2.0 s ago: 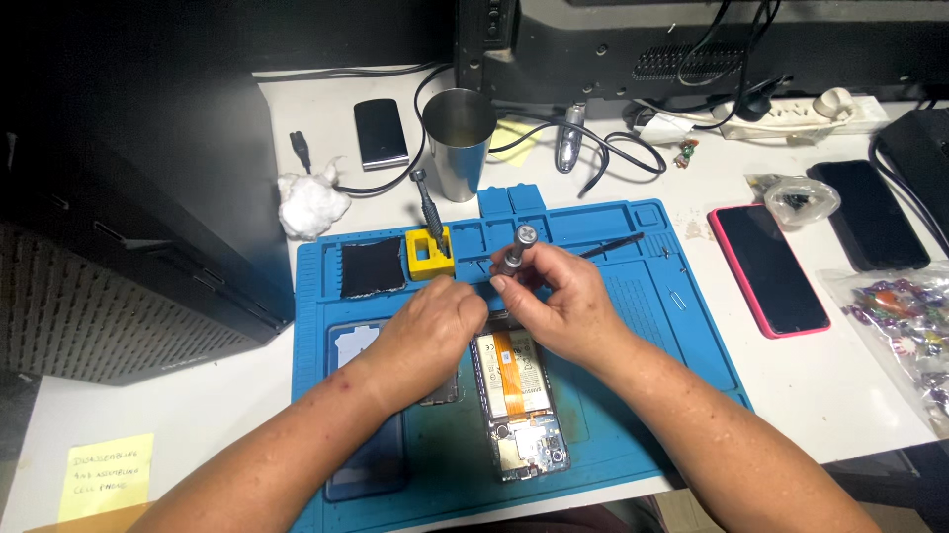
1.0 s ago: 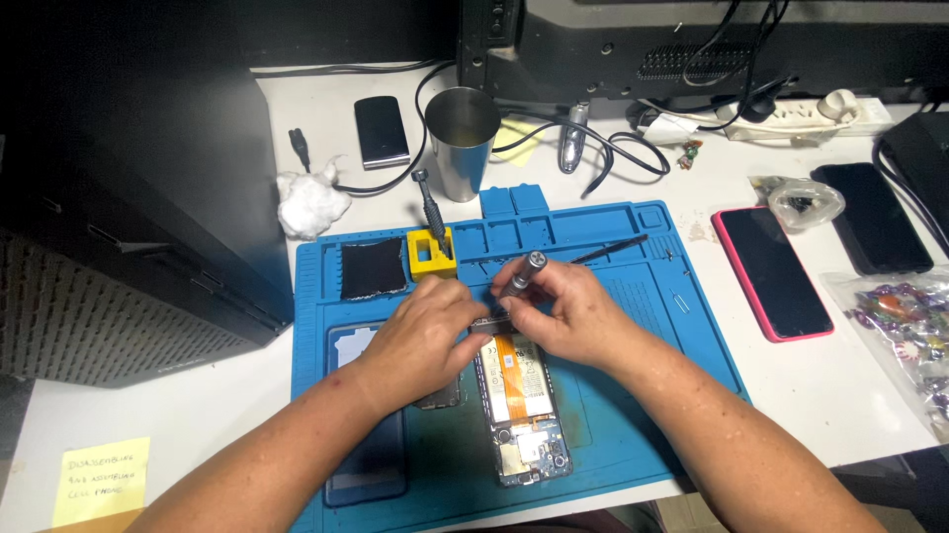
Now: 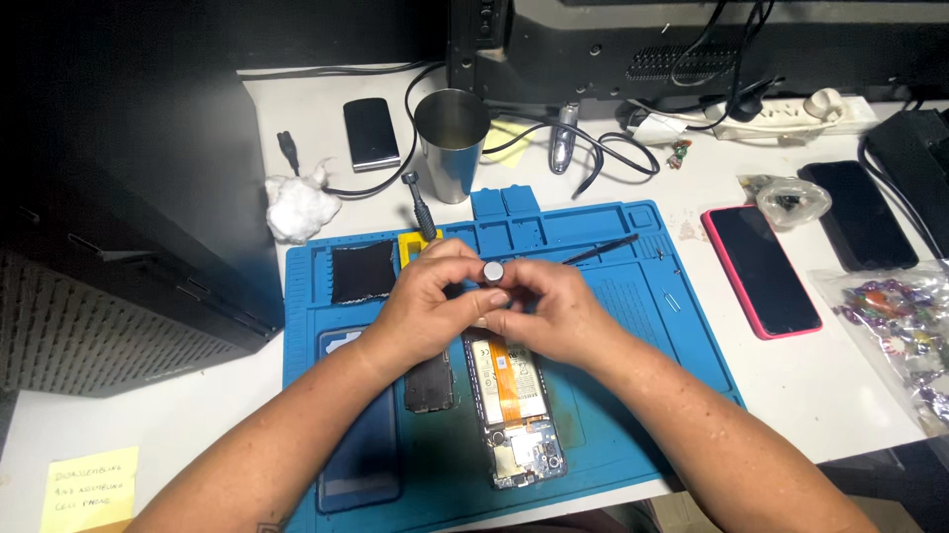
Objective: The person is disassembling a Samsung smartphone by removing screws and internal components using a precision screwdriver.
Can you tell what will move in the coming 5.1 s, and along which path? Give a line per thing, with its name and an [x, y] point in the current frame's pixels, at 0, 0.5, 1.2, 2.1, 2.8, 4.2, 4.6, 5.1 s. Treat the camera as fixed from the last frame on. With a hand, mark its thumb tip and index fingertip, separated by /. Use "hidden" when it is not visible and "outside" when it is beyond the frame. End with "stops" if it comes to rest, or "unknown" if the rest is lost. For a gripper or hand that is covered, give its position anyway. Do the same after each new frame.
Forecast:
silver precision screwdriver: [491, 284] [482, 292] [491, 291] [507, 276] [539, 258] [535, 264] [524, 275] [523, 277]
left hand: [505, 295]/[495, 290] [501, 298]/[508, 287] [503, 301]/[485, 293] [471, 298]/[476, 282] [480, 314]/[482, 314] [478, 316]/[485, 294] [484, 325]/[488, 310] [483, 325]/[490, 310]
right hand: [484, 316]/[498, 302] [484, 310]/[483, 319] [480, 317]/[482, 291] [491, 299]/[494, 293] [515, 274]/[521, 258] [518, 276]/[514, 261] [506, 288]/[505, 274] [507, 294]/[503, 278]

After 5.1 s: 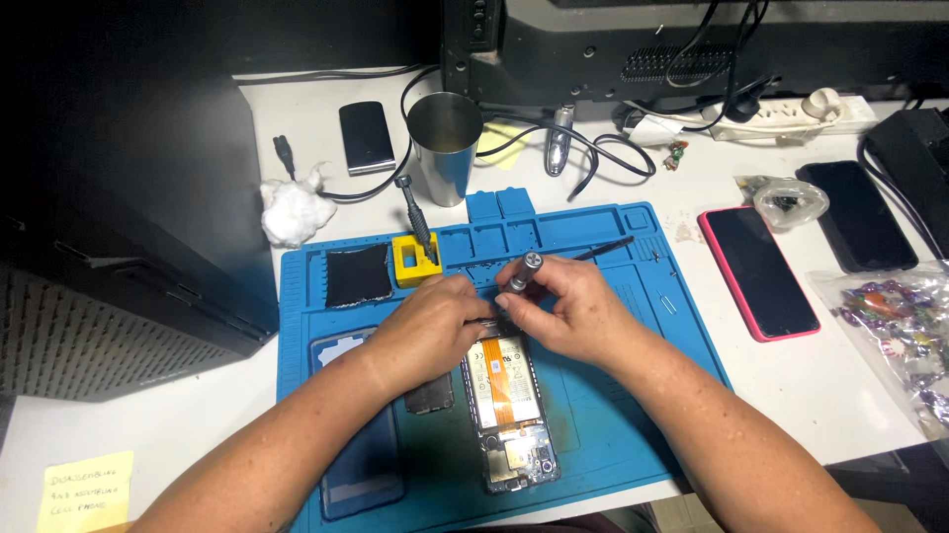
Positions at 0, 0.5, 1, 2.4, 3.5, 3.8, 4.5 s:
silver precision screwdriver: [519, 280] [507, 289] [516, 290] [516, 287] [531, 269] [535, 266] [538, 265]
left hand: [479, 328]/[486, 312] [494, 314]/[507, 291] [501, 315]/[509, 301] [516, 318]/[513, 295] [494, 311]/[497, 303] [491, 309]/[491, 306] [491, 309]/[489, 311]
right hand: [503, 296]/[499, 281] [492, 306]/[484, 289] [489, 306]/[500, 286] [494, 301]/[485, 275] [519, 280]/[508, 253] stops

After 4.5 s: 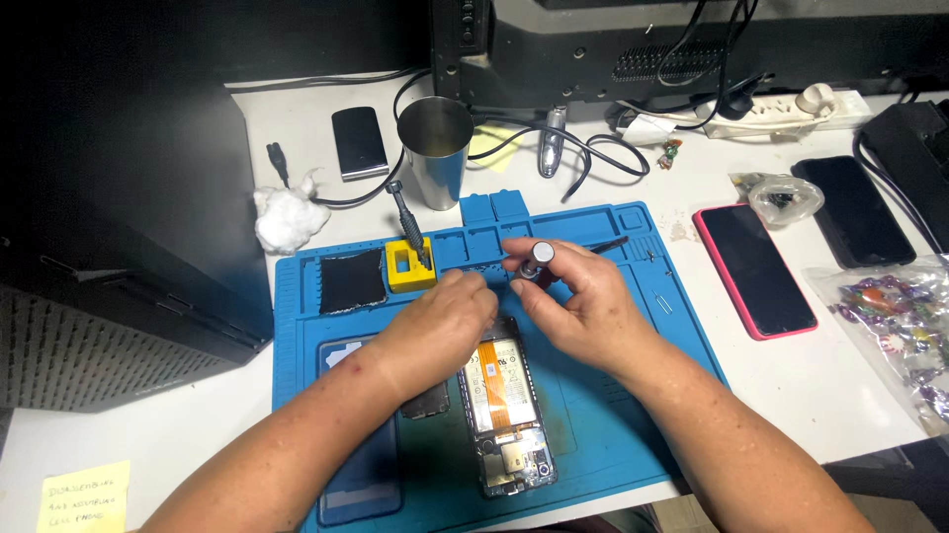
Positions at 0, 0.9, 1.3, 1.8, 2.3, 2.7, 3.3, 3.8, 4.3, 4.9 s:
silver precision screwdriver: [531, 268] [532, 267] [544, 255] [528, 282] [526, 284] [525, 290] [526, 283] [524, 288] [530, 298] [522, 288]
left hand: [487, 313]/[484, 315] [489, 312]/[486, 311] [510, 308]/[515, 315] [506, 300]/[516, 300] [502, 305]/[515, 306] [508, 314]/[523, 296] [528, 314]/[525, 301] [525, 318]/[531, 295] [530, 322]/[532, 313] [523, 314]/[533, 300]
right hand: [514, 280]/[505, 252] [514, 277]/[507, 249] [528, 263]/[522, 237] [517, 296]/[512, 278] [516, 302]/[514, 284] [510, 307]/[510, 291] [513, 301]/[527, 283] [521, 302]/[506, 284] [528, 320]/[497, 251] [522, 303]/[516, 286]

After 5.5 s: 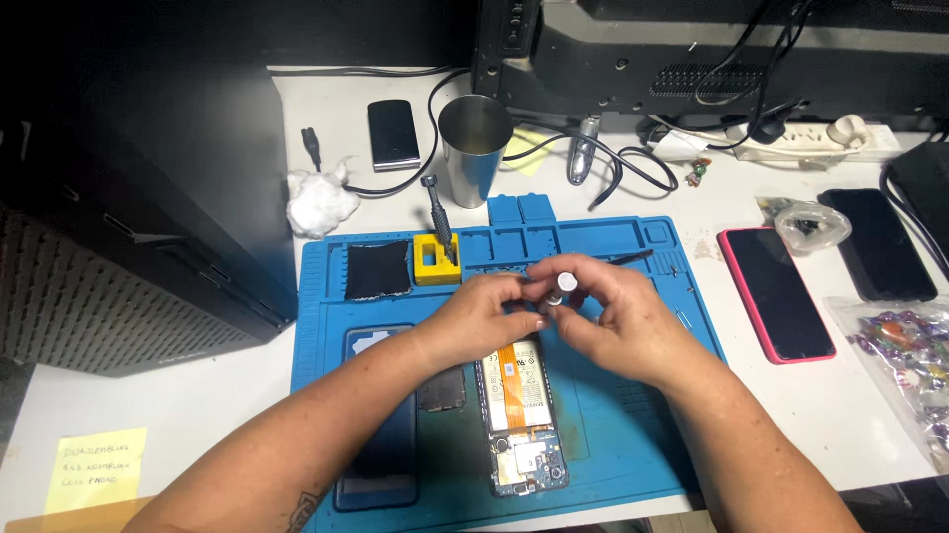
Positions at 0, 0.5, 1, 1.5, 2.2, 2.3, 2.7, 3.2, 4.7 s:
silver precision screwdriver: [558, 295] [566, 284] [571, 279] [560, 292] [574, 273] [573, 271] [576, 269] [568, 286] [561, 300]
left hand: [544, 316]/[548, 310] [529, 318]/[532, 319] [537, 312]/[532, 320] [533, 310]/[536, 321] [524, 328]/[529, 326] [525, 326]/[529, 326] [536, 323]/[532, 324] [532, 318]/[538, 320] [527, 326]/[536, 328]
right hand: [548, 313]/[531, 279] [545, 295]/[546, 280] [550, 290]/[556, 277] [538, 308]/[543, 290] [553, 288]/[562, 274] [553, 288]/[561, 274] [555, 284]/[564, 267] [547, 305]/[555, 287] [541, 314]/[549, 297]

